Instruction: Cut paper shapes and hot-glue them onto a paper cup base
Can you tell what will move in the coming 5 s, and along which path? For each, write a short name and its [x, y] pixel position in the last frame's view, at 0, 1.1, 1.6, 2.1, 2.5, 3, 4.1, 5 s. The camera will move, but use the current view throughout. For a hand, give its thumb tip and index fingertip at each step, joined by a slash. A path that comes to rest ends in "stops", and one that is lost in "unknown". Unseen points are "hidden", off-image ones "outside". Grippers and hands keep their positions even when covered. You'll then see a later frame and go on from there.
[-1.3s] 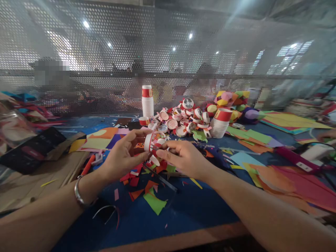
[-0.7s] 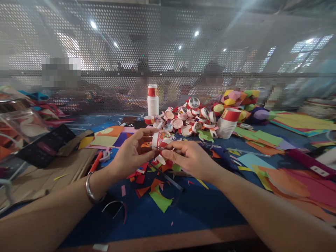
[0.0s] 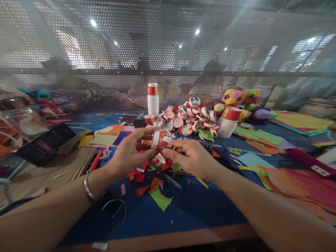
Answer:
white paper cup base: [156, 139] [154, 138] [156, 140] [155, 140] [151, 140] [156, 159] [156, 163] [155, 147]
left hand: [161, 150]/[160, 129] [158, 149]/[158, 130] [157, 151]/[161, 132] [157, 152]/[163, 133] [154, 145]/[159, 138] [160, 159]/[158, 162] [164, 162]/[160, 166] [157, 148]/[161, 149]
right hand: [162, 152]/[168, 161] [163, 149]/[167, 158] [162, 150]/[167, 160] [163, 151]/[168, 161] [164, 148]/[166, 156] [161, 154]/[165, 154] [163, 156]/[165, 161] [165, 147]/[172, 157]

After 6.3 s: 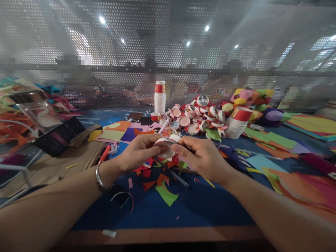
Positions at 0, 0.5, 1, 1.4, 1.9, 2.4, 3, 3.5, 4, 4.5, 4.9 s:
white paper cup base: [165, 146] [165, 149] [165, 148] [167, 151] [177, 134] [174, 138] [172, 141] [173, 142] [174, 147] [164, 137] [163, 137]
left hand: [169, 151]/[168, 151] [170, 149]/[170, 150] [170, 151]/[165, 146] [171, 153]/[165, 148] [167, 145]/[166, 142] [167, 150]/[167, 129] [169, 142]/[171, 138] [170, 141]/[169, 141] [173, 147]/[173, 148] [167, 150]/[158, 144] [167, 148]/[161, 141]
right hand: [172, 148]/[185, 159] [173, 144]/[190, 156] [174, 140]/[182, 152] [171, 148]/[175, 153] [182, 133]/[186, 139] [179, 136]/[182, 141] [177, 138]/[180, 143] [176, 136]/[182, 142] [174, 141]/[176, 143] [181, 136]/[179, 144] [175, 143]/[183, 156]

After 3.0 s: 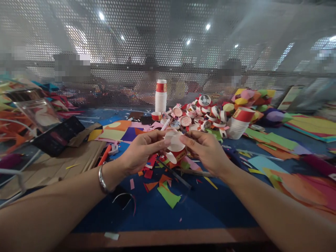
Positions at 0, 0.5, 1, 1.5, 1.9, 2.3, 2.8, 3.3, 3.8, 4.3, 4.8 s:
white paper cup base: [175, 141] [176, 143] [177, 148] [166, 138] [166, 137] [164, 135] [164, 132] [162, 136] [159, 171] [158, 183] [156, 184]
left hand: [172, 142]/[174, 138] [174, 142]/[172, 142] [177, 148]/[176, 148] [170, 150]/[161, 144] [170, 149]/[164, 141] [164, 135]/[165, 134] [161, 135]/[160, 134] [165, 138]/[157, 136] [158, 169]/[158, 161] [161, 176]/[156, 171] [157, 160]/[156, 155]
right hand: [180, 138]/[182, 143] [180, 137]/[184, 142] [177, 141]/[179, 143] [185, 136]/[183, 144] [179, 144]/[186, 157] [182, 137]/[184, 149] [186, 132]/[187, 142] [187, 130]/[188, 139] [186, 132]/[188, 139] [188, 135]/[194, 140] [208, 156]/[213, 157]

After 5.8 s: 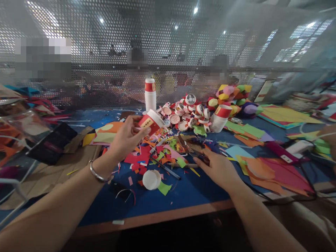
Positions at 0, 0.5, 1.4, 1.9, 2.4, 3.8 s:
red and white paper cup body: [151, 123] [160, 131] [161, 152] [160, 152] [198, 114] [223, 111]
left hand: [152, 131]/[145, 122] [157, 134]/[153, 129] [158, 152]/[164, 144] [156, 147]/[166, 144] [154, 136]/[156, 131] [156, 140]/[157, 134]
right hand: [196, 158]/[199, 156] [199, 158]/[203, 157] [173, 154]/[162, 148] [170, 159]/[156, 155] [207, 121]/[206, 119] [232, 104]/[233, 104]

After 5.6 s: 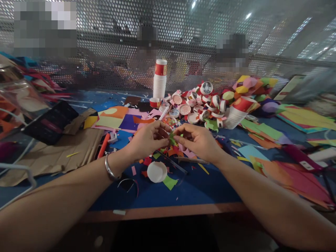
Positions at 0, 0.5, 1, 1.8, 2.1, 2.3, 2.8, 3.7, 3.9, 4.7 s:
dark-handled scissors: hidden hidden [214, 160] [202, 144] [200, 144] [190, 144] [186, 134] [182, 129] [183, 129] [184, 134]
small green paper piece: [172, 139] [174, 139] [166, 131] [166, 132] [174, 139] [182, 143] [180, 138] [179, 141] [179, 138] [176, 134]
left hand: [170, 143]/[170, 132] [173, 143]/[172, 136] [167, 130]/[163, 131] [169, 132]/[164, 133] [178, 138]/[172, 140] [186, 144]/[181, 145] [183, 138]/[178, 139] [177, 140]/[179, 139] [178, 142]/[178, 136] [180, 139]/[170, 127]
right hand: [173, 139]/[174, 137] [177, 140]/[177, 139] [195, 141]/[198, 143] [212, 152]/[218, 154] [203, 139]/[212, 143] [193, 140]/[201, 145] [181, 138]/[180, 134] [186, 131]/[184, 138] [186, 131]/[185, 139] [182, 140]/[181, 136]

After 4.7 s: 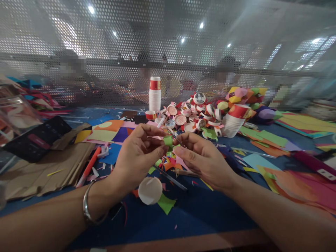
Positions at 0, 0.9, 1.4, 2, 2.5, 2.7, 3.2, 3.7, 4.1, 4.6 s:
small green paper piece: [168, 142] [167, 141] [167, 139] [167, 140] [169, 144] [169, 145] [170, 146] [169, 145] [173, 148] [173, 149]
left hand: [173, 147]/[162, 134] [169, 142]/[162, 145] [166, 142]/[164, 142] [166, 143]/[165, 142] [171, 147]/[166, 149] [171, 145]/[167, 148] [171, 145]/[165, 146] [174, 148]/[165, 142] [174, 149]/[172, 145] [177, 157]/[179, 150]
right hand: [176, 148]/[175, 144] [177, 143]/[177, 149] [173, 147]/[174, 152] [174, 147]/[173, 154] [175, 148]/[175, 156] [176, 145]/[179, 158] [177, 142]/[180, 150] [173, 153]/[174, 150] [173, 153]/[176, 152] [173, 153]/[178, 152]

